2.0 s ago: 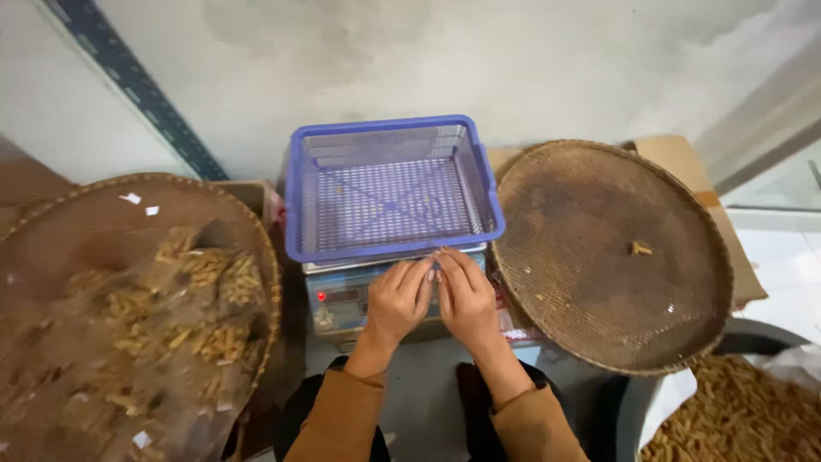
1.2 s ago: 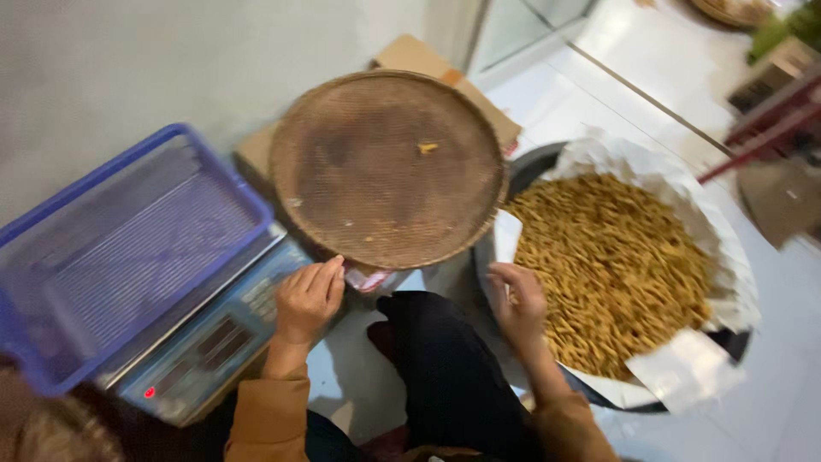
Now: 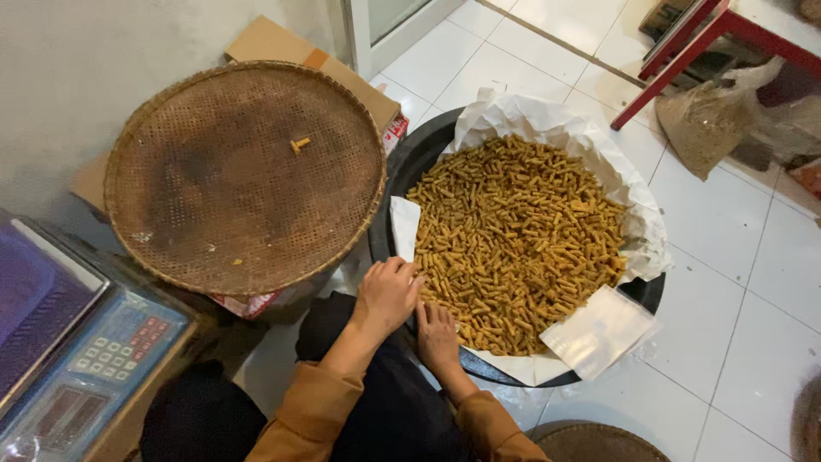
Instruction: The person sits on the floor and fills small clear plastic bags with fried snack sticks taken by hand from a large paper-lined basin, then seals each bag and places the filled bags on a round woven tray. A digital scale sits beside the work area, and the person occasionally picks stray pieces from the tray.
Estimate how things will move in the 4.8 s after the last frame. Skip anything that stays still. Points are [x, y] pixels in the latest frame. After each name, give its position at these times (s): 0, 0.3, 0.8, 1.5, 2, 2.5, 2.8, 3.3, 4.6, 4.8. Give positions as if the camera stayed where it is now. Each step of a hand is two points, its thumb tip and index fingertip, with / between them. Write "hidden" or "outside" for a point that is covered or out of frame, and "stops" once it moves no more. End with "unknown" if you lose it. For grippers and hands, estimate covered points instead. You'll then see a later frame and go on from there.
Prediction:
small clear plastic bag: hidden hidden hidden hidden [617, 331] [668, 346] [609, 286] [482, 259] [482, 256] [470, 263]
left hand: [421, 280]/[415, 270] [424, 285]/[416, 279] [429, 283]/[423, 273] [491, 254]/[498, 252] [428, 235]/[436, 234] [457, 251]/[464, 251] [469, 255]/[478, 255] [453, 236]/[459, 234] [475, 252]/[474, 261] [463, 242]/[465, 238]
right hand: [414, 325]/[420, 297] [421, 327]/[421, 302] [420, 333]/[422, 308] [505, 337]/[515, 329] [593, 346]/[646, 363] [634, 369]/[664, 372] [606, 320]/[607, 310] [503, 300]/[497, 292] [502, 207]/[510, 203] [515, 215]/[525, 207]

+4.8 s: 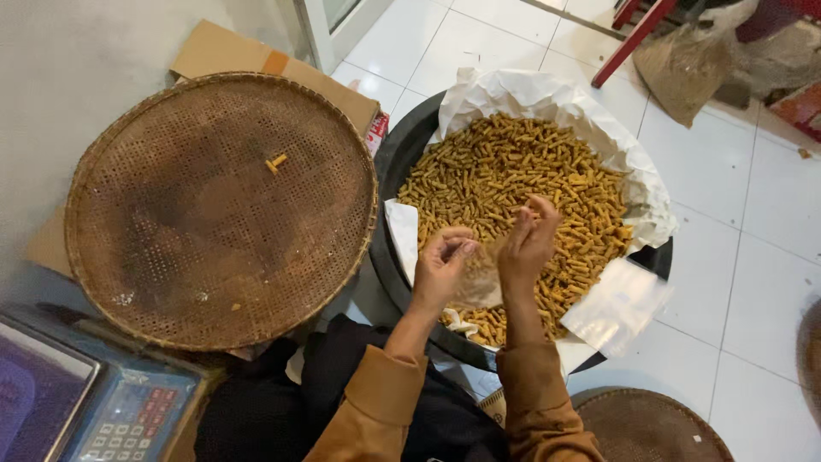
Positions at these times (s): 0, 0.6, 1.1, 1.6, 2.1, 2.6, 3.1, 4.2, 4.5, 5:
small clear plastic bag: [481, 269] [485, 276] [496, 269] [493, 244] [466, 239] [484, 247] [452, 203] [433, 203] [448, 217] [472, 232]
left hand: [471, 247]/[472, 242] [498, 269]/[474, 271] [500, 272]/[485, 263] [486, 277]/[483, 270] [470, 271]/[471, 266] [467, 259]/[478, 243] [439, 226]/[444, 206] [425, 211]/[429, 194] [438, 229]/[446, 212] [462, 244]/[468, 234]
right hand: [523, 211]/[531, 201] [525, 219]/[531, 207] [509, 259]/[511, 254] [513, 263]/[514, 255] [481, 302]/[481, 284] [480, 292]/[475, 269] [504, 196]/[504, 190] [436, 264]/[441, 255] [489, 235]/[485, 237] [549, 222]/[532, 210]

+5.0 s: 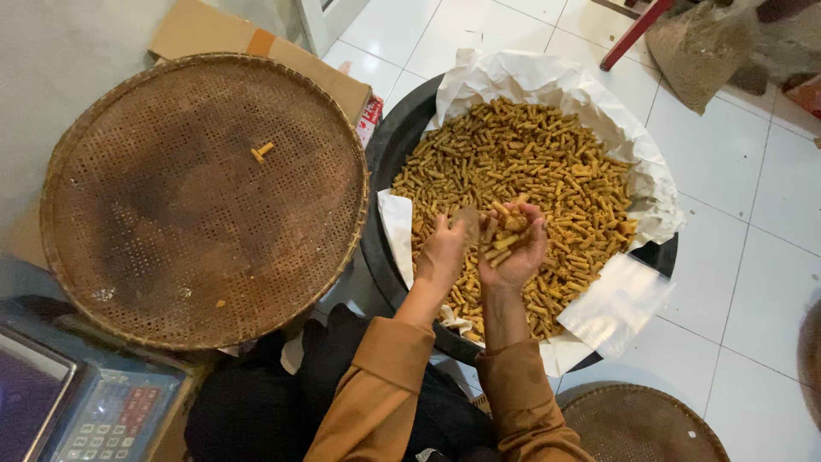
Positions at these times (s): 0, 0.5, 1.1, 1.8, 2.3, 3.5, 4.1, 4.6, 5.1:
small clear plastic bag: [464, 227] [465, 228] [468, 231] [428, 203] [430, 203] [458, 217] [451, 212] [456, 216] [456, 226]
left hand: [454, 240]/[460, 230] [452, 241]/[456, 233] [452, 236]/[456, 222] [407, 209]/[415, 184] [410, 212]/[418, 188] [436, 221]/[446, 198] [427, 205]/[437, 181] [436, 211]/[448, 190] [438, 231]/[448, 206]
right hand: [543, 221]/[526, 208] [533, 217]/[522, 219] [511, 224]/[491, 229] [426, 235]/[444, 215] [436, 262]/[448, 248] [514, 197]/[491, 179] [436, 276]/[453, 251] [434, 294]/[442, 262] [476, 260]/[474, 253]

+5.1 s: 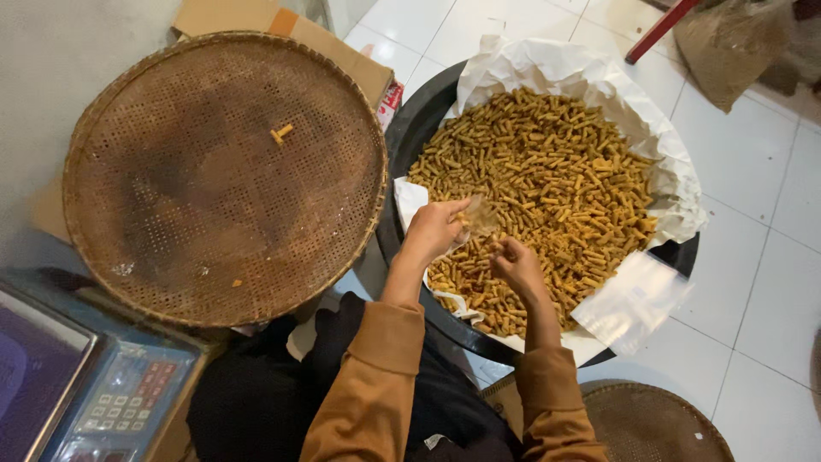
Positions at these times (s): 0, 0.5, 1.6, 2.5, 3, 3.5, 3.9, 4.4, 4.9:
small clear plastic bag: [476, 218] [488, 222] [257, 158] [219, 266] [211, 278] stops
stray fried snack sticks: [281, 132] [281, 132] [281, 132] [281, 132] [276, 138] [261, 135] [261, 151] hidden hidden
left hand: [458, 222]/[469, 197] [469, 224]/[483, 197] [222, 181]/[206, 142] [211, 320]/[195, 303] [158, 345]/[142, 329] [291, 293]/[288, 277] [279, 286]/[279, 271] [316, 292]/[316, 275] [493, 274]/[499, 261]
right hand: [494, 254]/[491, 247] [517, 231]/[517, 217] [499, 262]/[500, 257] [282, 139]/[281, 110] [292, 139]/[292, 123] [256, 131]/[263, 117] [271, 150]/[270, 141] [493, 238]/[501, 222] [624, 312]/[672, 318]

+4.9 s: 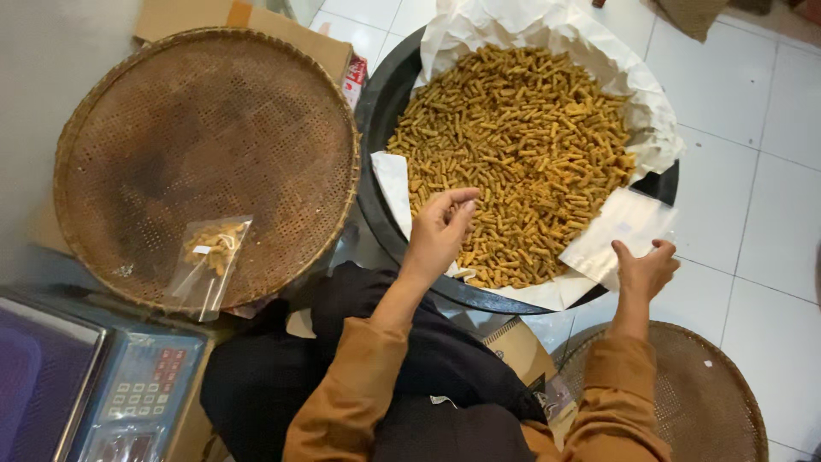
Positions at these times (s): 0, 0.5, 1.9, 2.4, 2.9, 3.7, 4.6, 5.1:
small clear plastic bag: [623, 236] [638, 231] [474, 204] [464, 198] [469, 207] [447, 214] [442, 156] [433, 156]
left hand: [469, 208]/[475, 197] [464, 213]/[465, 205] [469, 203]/[456, 207] [476, 206]/[460, 196] [470, 195]/[463, 200] [444, 214]/[447, 209] [427, 178]/[433, 158] [430, 171]/[425, 171]
right hand: [615, 243]/[662, 240] [647, 247]/[655, 252] [520, 152]/[519, 144] [480, 184]/[482, 170] [479, 221]/[483, 208] [461, 228]/[450, 212] [502, 134]/[496, 132] [419, 184]/[430, 160]

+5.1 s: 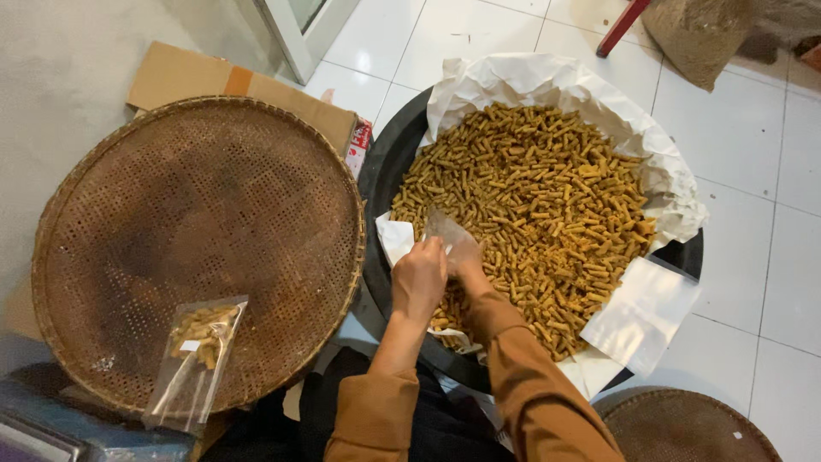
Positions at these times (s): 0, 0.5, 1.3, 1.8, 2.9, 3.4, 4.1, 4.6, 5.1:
small clear plastic bag: [445, 234] [451, 249] [463, 251] [452, 248] [469, 257] [465, 259] [450, 248] [457, 252] [468, 250]
left hand: [442, 250]/[437, 249] [439, 261]/[440, 256] [452, 257]/[449, 258] [431, 240]/[428, 240] [451, 251]/[458, 236] [445, 250]/[457, 232] [420, 246]/[437, 216] [431, 252]/[444, 220] [448, 260]/[454, 224]
right hand: [427, 249]/[438, 221] [478, 257]/[480, 250] [509, 245]/[496, 242] [458, 201]/[473, 197] [561, 231]/[539, 233] [515, 231]/[500, 227] [420, 294]/[424, 275] [489, 234]/[491, 251] [494, 223]/[480, 221]

